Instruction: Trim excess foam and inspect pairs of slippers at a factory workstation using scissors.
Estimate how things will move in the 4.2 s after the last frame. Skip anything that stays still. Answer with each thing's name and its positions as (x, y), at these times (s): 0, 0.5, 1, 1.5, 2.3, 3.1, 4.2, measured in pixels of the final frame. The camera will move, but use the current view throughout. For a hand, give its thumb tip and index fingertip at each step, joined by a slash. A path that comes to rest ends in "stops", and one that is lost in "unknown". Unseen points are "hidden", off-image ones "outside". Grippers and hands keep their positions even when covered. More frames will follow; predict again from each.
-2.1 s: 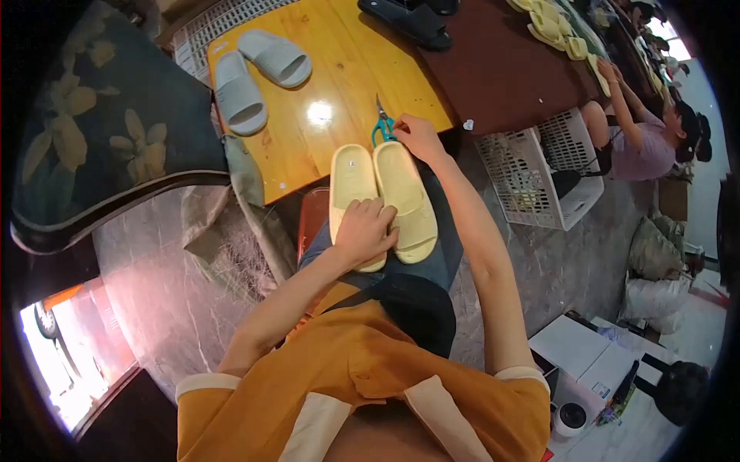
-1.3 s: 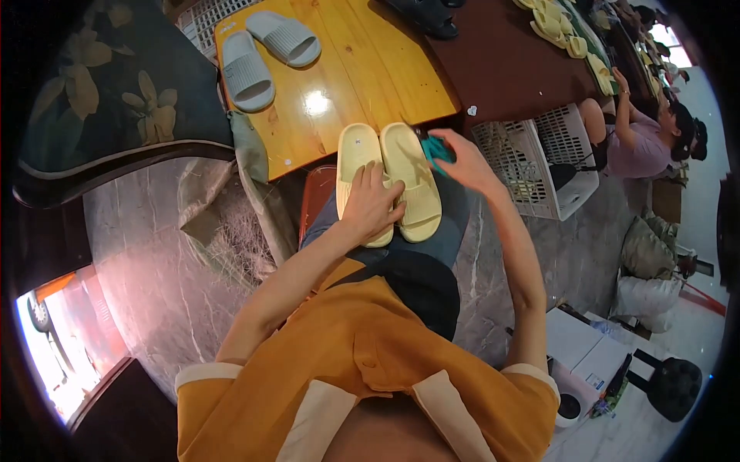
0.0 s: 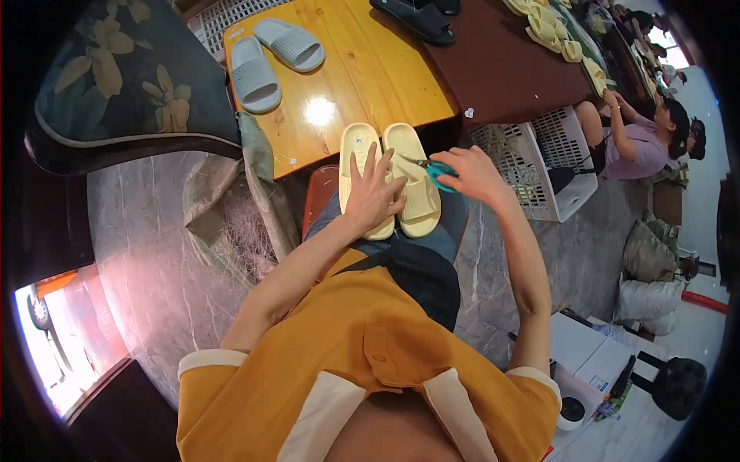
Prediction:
teal-handled scissors: (434, 170) (392, 97) stops
left hand: (403, 199)/(402, 183) (405, 201)/(404, 183) (405, 201)/(403, 182) (406, 203)/(402, 186) (400, 205)/(400, 188) (362, 179)/(371, 153) (324, 210)/(308, 176)
right hand: (441, 180)/(437, 161) (392, 106)/(396, 97) (364, 137)/(366, 137) (365, 139)/(367, 136) (466, 114)/(473, 115) (389, 190)/(390, 173) (390, 198)/(393, 168)

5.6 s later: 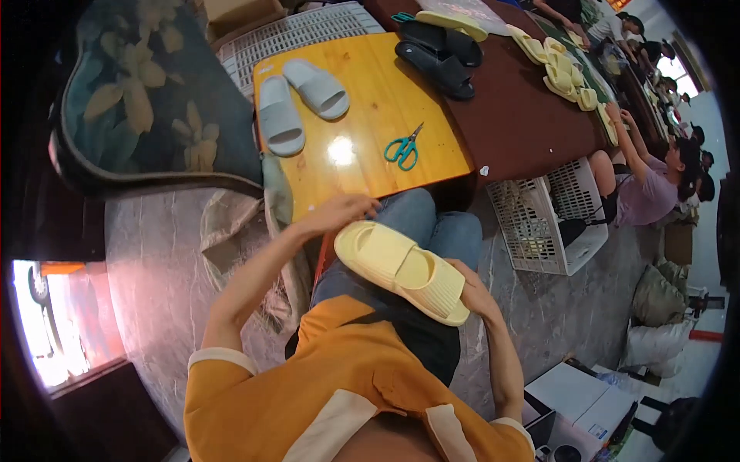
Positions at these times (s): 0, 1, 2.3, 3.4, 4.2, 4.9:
teal-handled scissors: (406, 148) (406, 148) (432, 165) (448, 237) (454, 236) (448, 208)
pale yellow slipper: (382, 256) (564, 42) hidden hidden hidden hidden
pale yellow slipper: (423, 283) (570, 51) hidden hidden hidden hidden
light grey slipper: (280, 115) (287, 119) (340, 165) (379, 231) stops
light grey slipper: (317, 89) (314, 94) (385, 153) (427, 238) stops
left hand: (358, 202)/(369, 202) (289, 109)/(288, 101) (376, 165)/(352, 169) (421, 252)/(405, 229) (417, 250)/(411, 191) (418, 250)/(416, 202)
right hand: (449, 272)/(440, 259) (511, 124)/(507, 118) (429, 171)/(437, 164) (452, 248)/(458, 229) (454, 247)/(462, 227) (447, 214)/(455, 200)

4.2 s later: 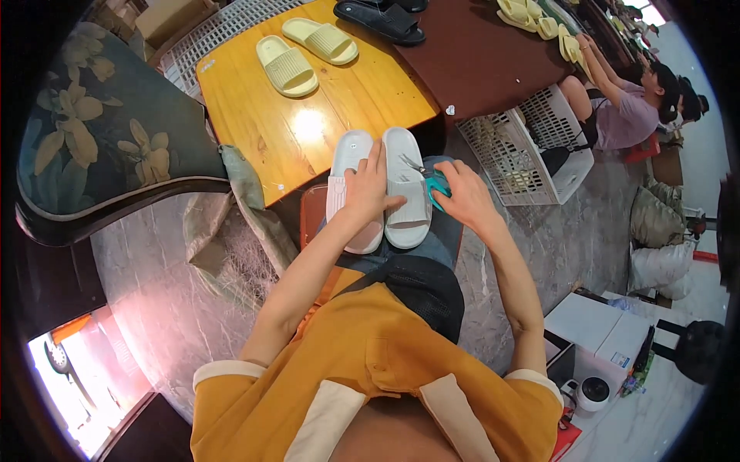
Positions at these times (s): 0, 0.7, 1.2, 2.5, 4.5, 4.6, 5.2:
teal-handled scissors: (431, 180) (422, 153) (381, 102) stops
light grey slipper: (355, 191) (353, 191) (349, 193) (356, 191) (349, 191) (353, 191) (317, 179)
light grey slipper: (406, 188) (406, 187) (402, 191) (407, 192) (398, 187) (400, 187) (442, 193)
left hand: (399, 203)/(380, 144) (400, 203)/(387, 153) (403, 202)/(389, 189) (410, 201)/(397, 184) (326, 222)/(311, 195) (335, 223)/(319, 192) (263, 188)/(269, 173)
right hand: (436, 192)/(440, 170) (422, 160)/(428, 145) (368, 126)/(365, 121) (370, 129)/(373, 128) (395, 220)/(406, 167) (400, 221)/(416, 167) (484, 215)/(482, 186)

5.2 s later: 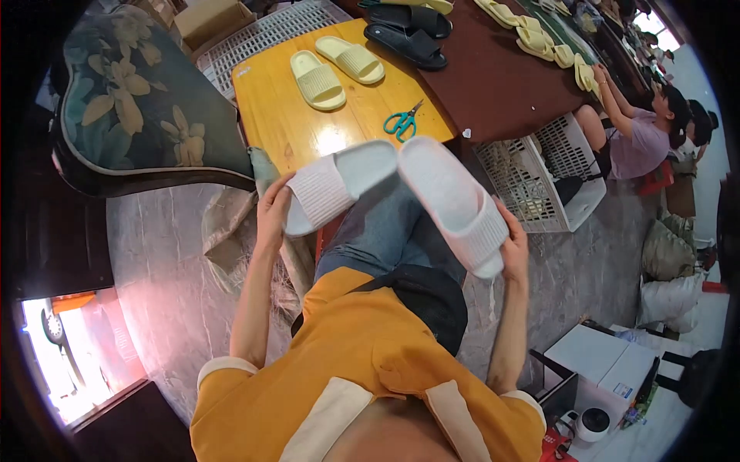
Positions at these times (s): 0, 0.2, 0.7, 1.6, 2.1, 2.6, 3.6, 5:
teal-handled scissors: (405, 121) (405, 121) (405, 121) (405, 121) (404, 120) (406, 126) (413, 185) (379, 194)
light grey slipper: (338, 185) (342, 213) (375, 230) outside outside outside hidden hidden
light grey slipper: (453, 208) (440, 242) (433, 255) outside outside outside hidden hidden
light grey slipper: hidden (307, 53) (307, 53) (307, 53) (307, 53) (293, 59) (324, 115) (321, 125)
light grey slipper: hidden (341, 11) (341, 11) (341, 11) (341, 11) (330, 24) (366, 106) (372, 124)
pale yellow slipper: (317, 80) (317, 80) (317, 80) (317, 80) (317, 80) (316, 94) (308, 160) (305, 165)
pale yellow slipper: (350, 60) (350, 60) (350, 60) (350, 60) (350, 60) (356, 67) (365, 174) (344, 166)
left hand: (286, 189)/(293, 176) (295, 195)/(309, 187) (360, 192)/(374, 196) (361, 169)/(353, 141) (362, 166)/(357, 139) (355, 63)/(341, 56) (366, 148)/(364, 146) (339, 219)/(339, 210)
right hand: (491, 231)/(491, 203) (490, 244)/(478, 225) (456, 241)/(444, 226) (542, 30)/(536, 30) (394, 133)/(395, 124) (402, 141)/(413, 119) (406, 196)/(419, 167) (388, 205)/(385, 181)

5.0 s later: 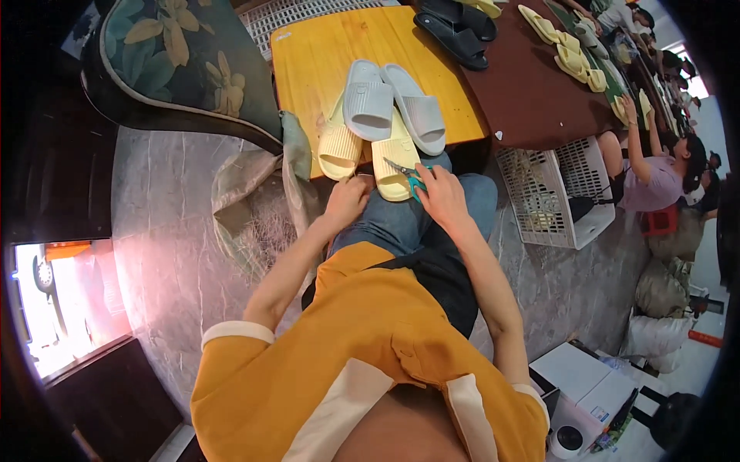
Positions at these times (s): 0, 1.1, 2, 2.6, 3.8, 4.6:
teal-handled scissors: (414, 178) (469, 157) (463, 123) stops
light grey slipper: (368, 100) (368, 100) (373, 92) (409, 176) (396, 173) (411, 166)
light grey slipper: (416, 109) (416, 109) (412, 101) (448, 196) (446, 195) (453, 189)
left hand: (368, 195)/(369, 187) (301, 198)/(300, 195) (358, 112)/(350, 81) (368, 208)/(381, 167) (433, 204)/(448, 191) (433, 204)/(449, 191)
right hand: (421, 190)/(423, 167) (464, 162)/(476, 149) (426, 129)/(430, 92) (425, 229)/(455, 177) (432, 151)/(433, 150) (467, 136)/(468, 138)

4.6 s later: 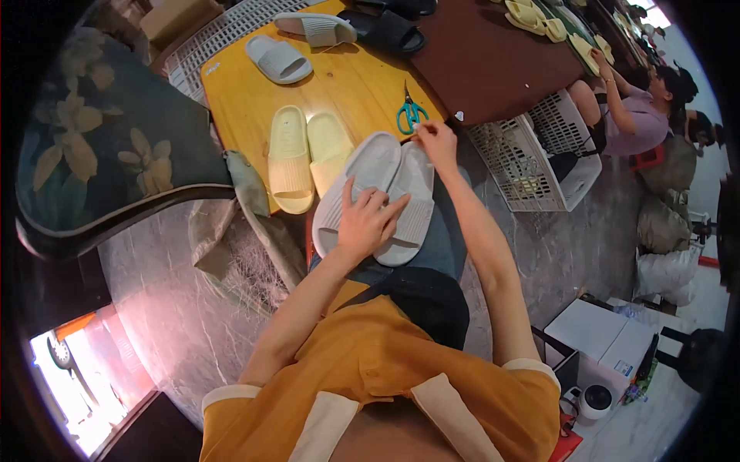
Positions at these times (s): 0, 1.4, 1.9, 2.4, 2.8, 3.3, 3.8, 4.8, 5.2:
light grey slipper: (353, 194) (349, 194) (348, 221) (368, 251) (402, 201) outside outside hidden hidden
light grey slipper: (407, 206) (452, 187) (457, 240) (441, 273) (465, 245) outside outside hidden hidden
pale yellow slipper: (290, 159) (290, 159) (290, 159) (290, 159) (290, 159) (305, 151) (311, 166) (373, 208) (373, 209)
pale yellow slipper: (331, 155) (331, 155) (331, 155) (331, 155) (331, 155) (355, 151) (364, 159) (424, 206) (423, 205)
left hand: (396, 215)/(409, 198) (298, 223)/(292, 203) (295, 203)/(309, 188) (341, 236)/(344, 204) (326, 148)/(327, 126) (326, 179)/(316, 161) (337, 165)/(318, 167) (427, 219)/(409, 210) (429, 218)/(413, 212)
right hand: (419, 126)/(421, 127) (456, 213)/(454, 194) (506, 225)/(497, 201) (462, 249)/(453, 225) (489, 259)/(473, 229) (584, 43)/(571, 46) (436, 183)/(429, 163) (374, 165)/(375, 163) (373, 170)/(374, 167)

